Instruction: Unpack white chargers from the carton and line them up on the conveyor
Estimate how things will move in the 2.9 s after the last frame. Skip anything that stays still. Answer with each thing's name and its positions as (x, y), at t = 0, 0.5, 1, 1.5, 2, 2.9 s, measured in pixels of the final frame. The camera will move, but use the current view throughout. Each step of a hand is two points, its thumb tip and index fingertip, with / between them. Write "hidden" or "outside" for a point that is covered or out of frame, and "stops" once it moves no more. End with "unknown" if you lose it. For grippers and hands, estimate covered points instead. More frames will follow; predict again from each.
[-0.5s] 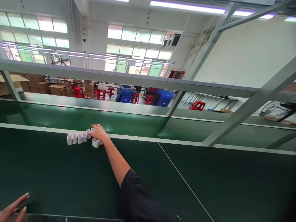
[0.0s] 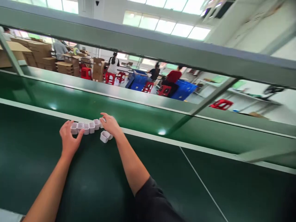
row of white chargers: (86, 127) (79, 133) (79, 138) (71, 144) (36, 217) hidden
left hand: (123, 130)/(114, 121) (124, 134)/(120, 124) (121, 135)/(121, 126) (121, 137)/(121, 128) (115, 177)/(96, 154) outside
right hand: (142, 118)/(141, 113) (141, 121)/(138, 118) (134, 124)/(138, 117) (130, 127)/(136, 117) (106, 170)/(98, 151) outside

